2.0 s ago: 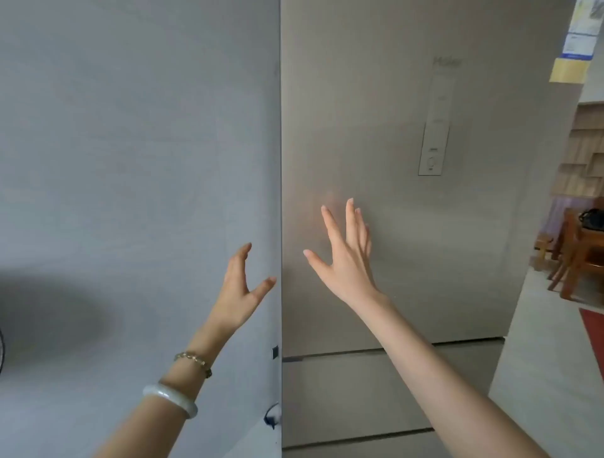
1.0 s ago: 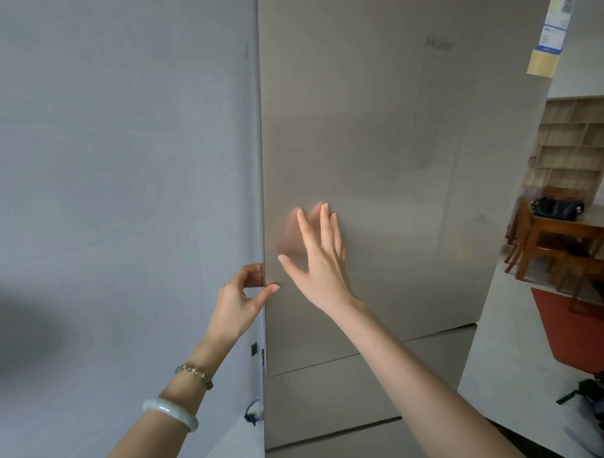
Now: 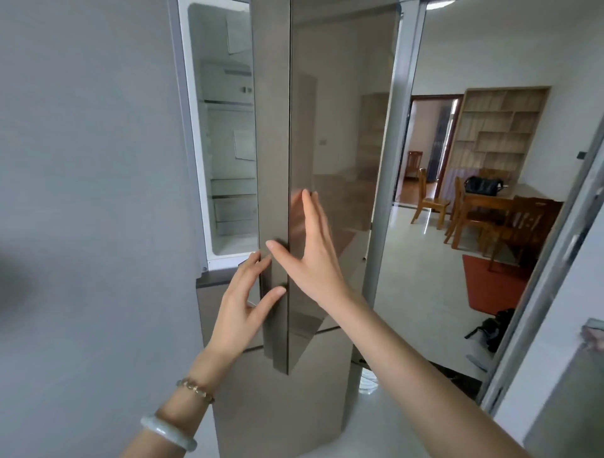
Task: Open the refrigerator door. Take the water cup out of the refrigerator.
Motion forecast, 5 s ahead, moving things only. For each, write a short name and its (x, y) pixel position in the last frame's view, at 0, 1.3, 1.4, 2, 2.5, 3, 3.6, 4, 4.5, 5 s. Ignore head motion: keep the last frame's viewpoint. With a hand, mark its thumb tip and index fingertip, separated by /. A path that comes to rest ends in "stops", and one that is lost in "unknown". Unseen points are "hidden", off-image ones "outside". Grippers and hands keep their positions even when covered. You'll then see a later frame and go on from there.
upper refrigerator door: (326, 170) (439, 162) (440, 162) (458, 162) (451, 163) (422, 170) stops
left hand: (284, 287)/(273, 253) (477, 310)/(459, 288) (485, 313)/(471, 293) (493, 322)/(505, 304) (465, 271)/(474, 266) (311, 247)/(336, 261) (229, 202)/(226, 196) (245, 183)/(224, 156) (253, 176)/(234, 156) (275, 168)/(252, 151)
right hand: (270, 240)/(307, 192) (589, 255)/outside (597, 254)/outside outside (602, 224)/outside (372, 219)/(388, 193) (287, 206)/(306, 178) (275, 177)/(295, 158) (272, 170)/(288, 154) (273, 160)/(286, 148)

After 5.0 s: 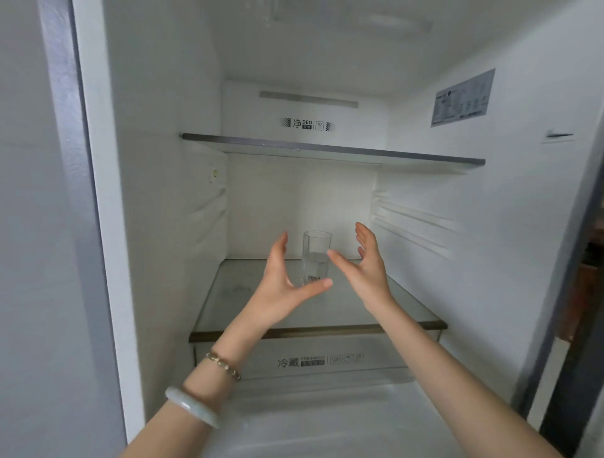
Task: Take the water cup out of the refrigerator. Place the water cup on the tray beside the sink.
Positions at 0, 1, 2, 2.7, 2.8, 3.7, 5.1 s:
clear glass water cup: (316, 257) (318, 253) (314, 351) outside hidden hidden hidden
left hand: (331, 281)/(287, 234) (335, 294)/(308, 256) (235, 351)/(296, 405) outside unknown
right hand: (328, 251)/(355, 225) (307, 255)/(320, 246) (281, 365)/(320, 320) outside unknown

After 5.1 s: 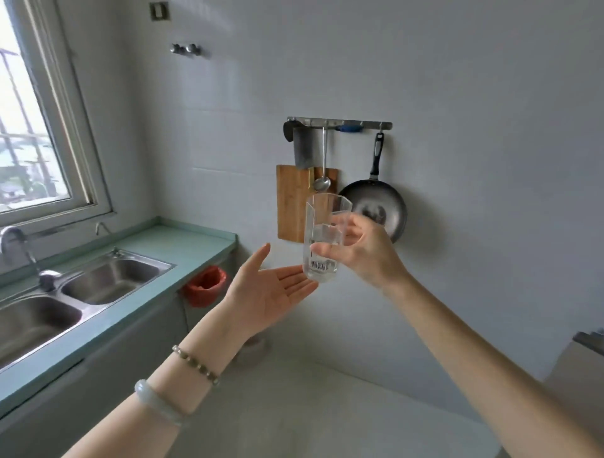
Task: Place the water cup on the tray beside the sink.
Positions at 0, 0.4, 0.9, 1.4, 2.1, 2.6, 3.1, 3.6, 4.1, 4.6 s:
clear glass water cup: (325, 237) (181, 265) outside outside outside outside outside outside outside outside
left hand: (275, 243)/(311, 273) (113, 286)/(177, 307) outside unknown
right hand: (310, 248)/(326, 222) (160, 286)/(182, 246) outside outside outside outside outside outside outside outside

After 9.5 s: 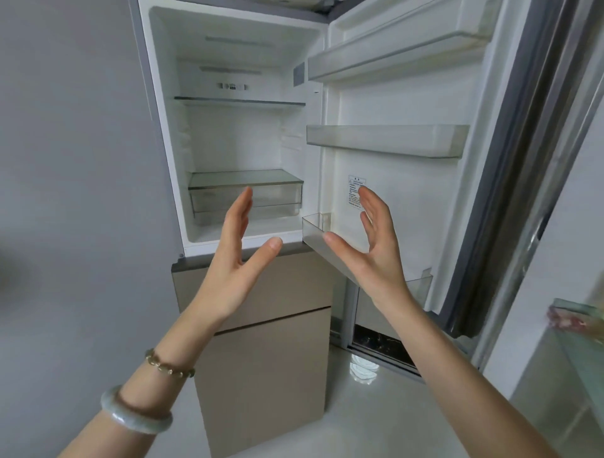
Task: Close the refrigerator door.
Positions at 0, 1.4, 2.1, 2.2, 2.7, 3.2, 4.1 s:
upper refrigerator door: (411, 161) (396, 151) (366, 159) (354, 158) (286, 162) (260, 145) (232, 131)
left hand: (277, 237)/(251, 190) (409, 297)/(416, 277) (328, 300)/(335, 275) (314, 301)/(320, 274) (235, 285)/(244, 264) (193, 255)/(189, 228) (166, 210)/(148, 185)
right hand: (326, 233)/(357, 188) (473, 217)/(525, 200) (404, 218)/(462, 186) (388, 216)/(445, 182) (292, 214)/(318, 177) (209, 212)/(233, 171) (186, 184)/(186, 163)

